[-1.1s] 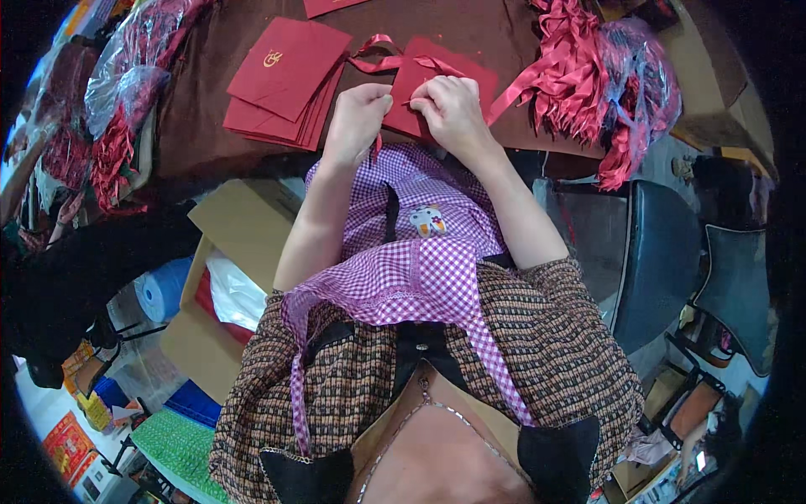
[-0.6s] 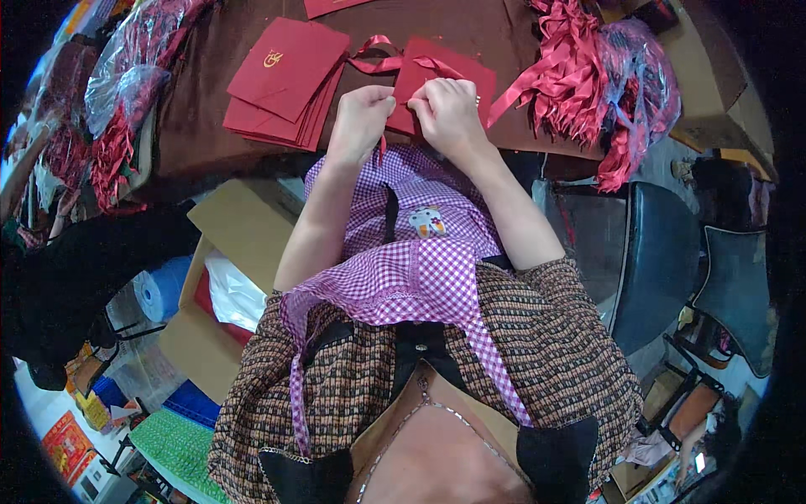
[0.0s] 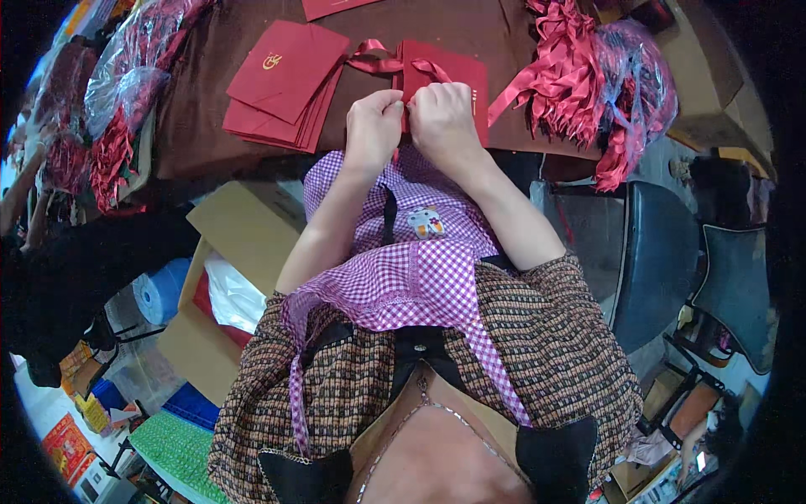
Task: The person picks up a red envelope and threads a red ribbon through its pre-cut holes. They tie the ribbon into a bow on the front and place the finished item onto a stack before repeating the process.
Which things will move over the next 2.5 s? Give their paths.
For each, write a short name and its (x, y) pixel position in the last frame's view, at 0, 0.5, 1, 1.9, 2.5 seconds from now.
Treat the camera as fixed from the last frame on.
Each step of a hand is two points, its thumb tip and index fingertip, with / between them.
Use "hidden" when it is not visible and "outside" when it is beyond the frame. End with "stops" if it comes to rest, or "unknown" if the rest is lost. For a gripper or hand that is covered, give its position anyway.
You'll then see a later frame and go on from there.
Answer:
red envelope with gold emblem: (443, 93) (451, 84) (456, 113) (482, 197) (446, 153)
red satin ribbon: (380, 63) (389, 60) (399, 63) (443, 142) (425, 111)
left hand: (396, 103)/(397, 95) (405, 102)/(410, 93) (415, 114)/(421, 106) (364, 111)/(372, 114) (406, 110)/(422, 109)
right hand: (411, 107)/(421, 108) (423, 107)/(433, 106) (445, 95)/(421, 77) (481, 163)/(486, 163) (475, 85)/(476, 55)

